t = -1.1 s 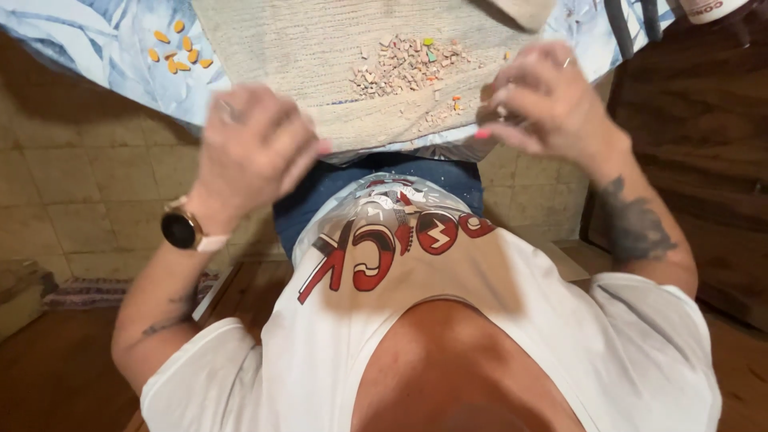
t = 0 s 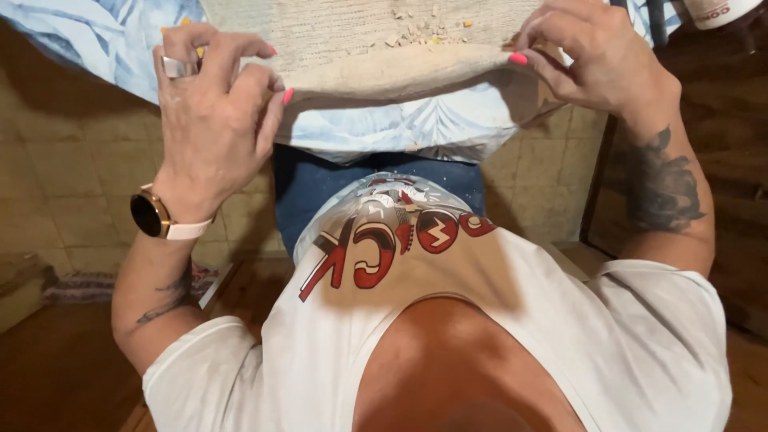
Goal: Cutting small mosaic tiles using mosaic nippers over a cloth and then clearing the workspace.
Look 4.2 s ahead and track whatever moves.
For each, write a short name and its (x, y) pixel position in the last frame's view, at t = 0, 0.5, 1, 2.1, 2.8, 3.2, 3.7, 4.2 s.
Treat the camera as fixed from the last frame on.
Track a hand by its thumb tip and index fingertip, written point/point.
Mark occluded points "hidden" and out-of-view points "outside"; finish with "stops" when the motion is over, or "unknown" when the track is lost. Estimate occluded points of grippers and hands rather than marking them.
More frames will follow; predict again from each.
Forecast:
beige woven cloth: (390, 42) (399, 63) (408, 88) (401, 71) (361, 91) (394, 98) (428, 105) (563, 143)
left hand: (279, 83)/(258, 94) (276, 6)/(262, 12) (269, 46)/(262, 51) (405, 87)/(383, 75) (285, 199)/(294, 179) (251, 192)/(252, 183) (296, 196)/(296, 181) (456, 226)/(461, 222)

